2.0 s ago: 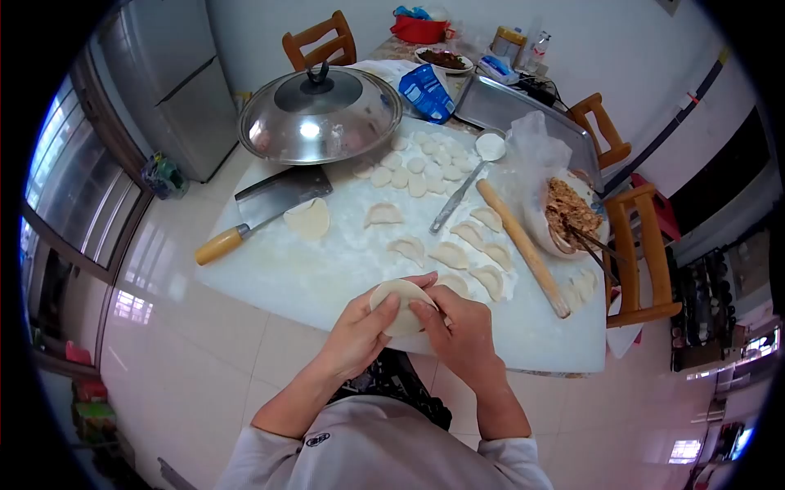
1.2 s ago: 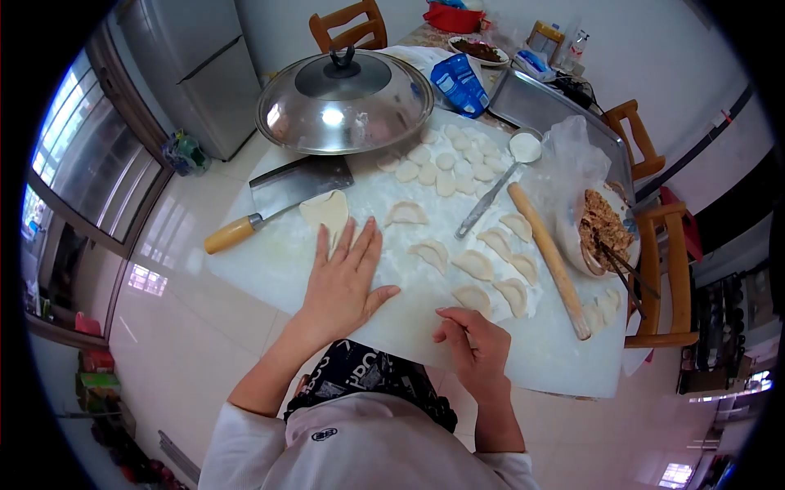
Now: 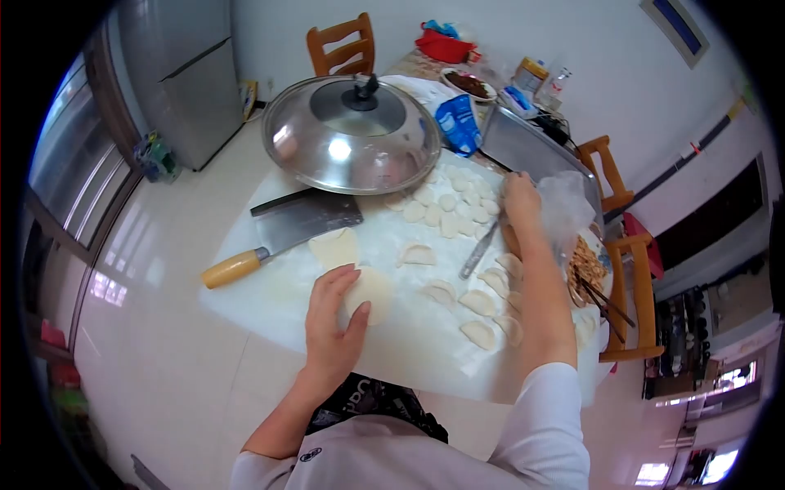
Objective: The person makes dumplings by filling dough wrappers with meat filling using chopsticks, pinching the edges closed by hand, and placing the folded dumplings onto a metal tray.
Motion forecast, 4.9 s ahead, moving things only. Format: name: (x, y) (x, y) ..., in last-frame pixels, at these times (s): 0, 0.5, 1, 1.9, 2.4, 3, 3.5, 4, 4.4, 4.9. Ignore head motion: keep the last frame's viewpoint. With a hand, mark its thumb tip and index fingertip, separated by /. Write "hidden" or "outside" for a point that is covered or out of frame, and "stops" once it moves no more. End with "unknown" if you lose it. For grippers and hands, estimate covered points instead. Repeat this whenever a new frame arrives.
round dough wrapper: (369, 295) (366, 298) (363, 299) (377, 284) (406, 309) (392, 312) (394, 321) (397, 312) (394, 294) (443, 310)
left hand: (361, 308)/(357, 273) (362, 306)/(354, 274) (352, 306)/(345, 276) (359, 310)/(356, 284) (360, 311)/(356, 285) (360, 312)/(359, 286) (359, 310)/(356, 288) (383, 292)/(410, 280) (378, 276)/(402, 260) (452, 307)/(452, 280)
right hand: (513, 185)/(509, 183) (428, 228)/(421, 230) (368, 285)/(371, 259) (379, 330)/(377, 279) (374, 377)/(376, 318) (379, 361)/(380, 309) (396, 310)/(403, 297) (412, 298)/(406, 282) (448, 312)/(459, 269) (578, 316)/(581, 322)

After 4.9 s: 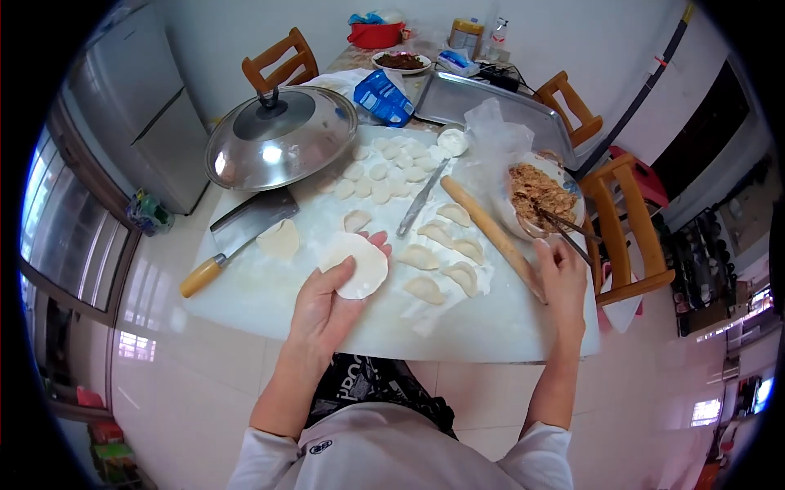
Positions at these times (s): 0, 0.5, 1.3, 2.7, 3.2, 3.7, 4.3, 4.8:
round dough wrapper: (355, 266) (383, 273) (376, 284) stops
pair of dark chopsticks: (567, 232) (598, 216) (576, 217) (593, 218) (580, 221) (594, 221) (604, 219) (582, 213)
left hand: (354, 260)/(363, 236) (367, 260)/(391, 247) (356, 268)/(380, 259) stops
right hand: (540, 250)/(548, 257) (610, 198)/(599, 215) (595, 203)/(576, 207) (616, 208)/(597, 208) (600, 207)/(581, 210) (622, 212)/(603, 213) (625, 213)/(608, 211) (604, 205)/(589, 202)

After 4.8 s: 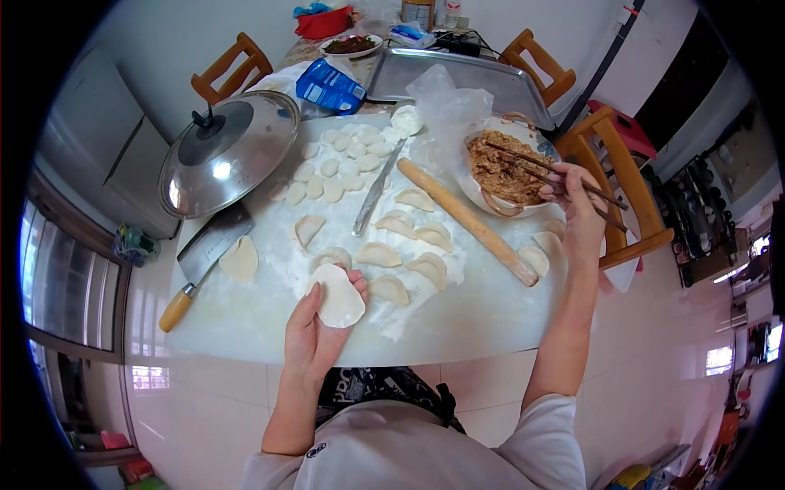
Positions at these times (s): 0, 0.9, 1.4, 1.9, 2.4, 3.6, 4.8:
round dough wrapper: (336, 296) (334, 297) (340, 307) (301, 315) (282, 314) (331, 313) (331, 309)
pair of dark chopsticks: (558, 180) (570, 187) (508, 240) (391, 343) (392, 340) (574, 209) (416, 319)
left hand: (314, 284)/(341, 266) (312, 284)/(338, 268) (295, 288)/(346, 270) (260, 303)/(303, 277) (246, 307)/(281, 278) (296, 299)/(332, 280) (298, 293)/(338, 274)
right hand: (583, 168)/(566, 166) (592, 172)/(572, 174) (582, 239)/(556, 234) (420, 357)/(407, 348) (455, 342)/(433, 337) (592, 197)/(579, 195) (462, 321)/(437, 319)

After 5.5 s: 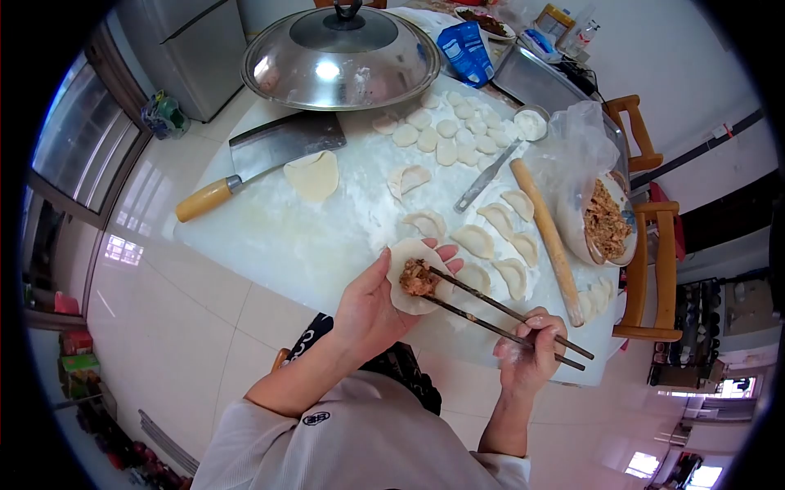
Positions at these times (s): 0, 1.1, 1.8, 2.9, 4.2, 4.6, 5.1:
round dough wrapper: (417, 277) (414, 276) hidden (413, 279) (423, 289) (411, 298) (401, 325)
pair of dark chopsticks: (505, 318) (514, 325) (525, 329) (505, 334) (624, 272) (612, 260) (612, 260)
right hand: (555, 326)/(530, 324) (569, 331)/(545, 327) (580, 356)/(561, 345) (559, 342)/(534, 340) (604, 248)/(612, 238) (462, 329)/(466, 328) (416, 339)/(412, 346)

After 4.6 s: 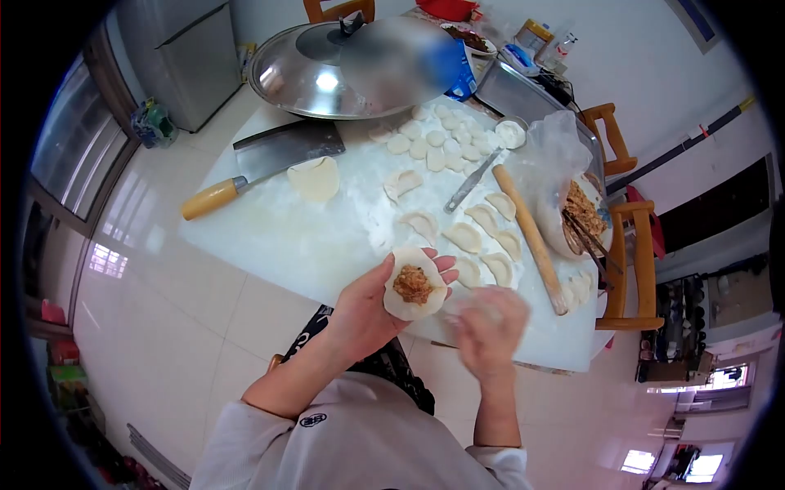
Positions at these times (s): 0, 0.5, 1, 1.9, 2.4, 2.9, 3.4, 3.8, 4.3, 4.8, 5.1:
round dough wrapper: (413, 284) (406, 308) (408, 314) (404, 291) (410, 295) (417, 301) (414, 303) (418, 305) stops
left hand: (390, 253)/(434, 251) (419, 332)/(435, 285) (419, 333)/(434, 296) (394, 297)/(409, 264) (412, 305)/(421, 268) unknown
right hand: (459, 313)/(463, 309) (419, 322)/(417, 327) (422, 308)/(423, 296) (422, 312)/(439, 294) (424, 308)/(439, 299) (426, 310)/(446, 293) (429, 313)/(443, 307) (421, 315)/(443, 301) (423, 316)/(442, 316) (426, 311)/(433, 307) (421, 315)/(424, 297)

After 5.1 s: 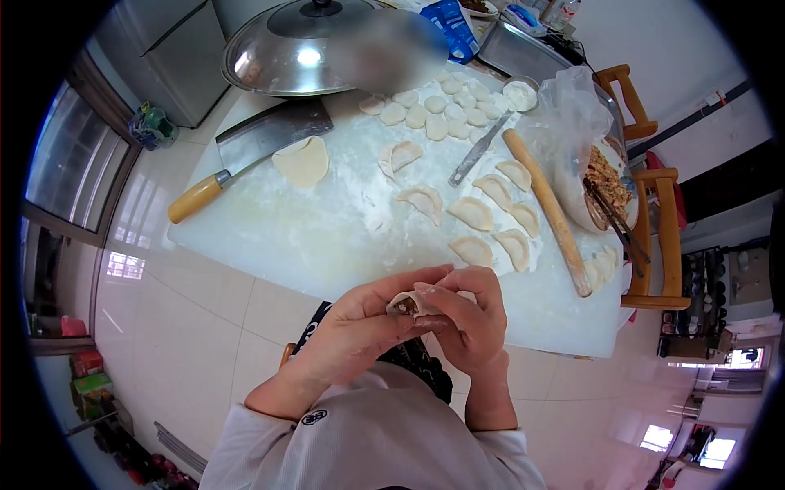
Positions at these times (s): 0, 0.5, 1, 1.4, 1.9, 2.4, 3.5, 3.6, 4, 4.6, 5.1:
round dough wrapper: (415, 304) (421, 306) (424, 291) (423, 294) (424, 302) (422, 298) (421, 300) (420, 301) (418, 305) (422, 305) hidden
left hand: (416, 318)/(439, 271) (415, 326)/(437, 276) (408, 281)/(443, 268) (411, 284)/(445, 270) (410, 282)/(444, 268) (391, 266)/(436, 261) (394, 270)/(446, 275) (395, 270)/(448, 275) (396, 269)/(448, 275) (392, 272)/(451, 281) (392, 264)/(451, 279)
right hand: (422, 309)/(422, 290) (424, 313)/(428, 303) (432, 302)/(446, 291) (426, 308)/(434, 292) (420, 309)/(426, 293) (421, 312)/(428, 302) (418, 308)/(431, 302) (418, 311)/(428, 305) stops

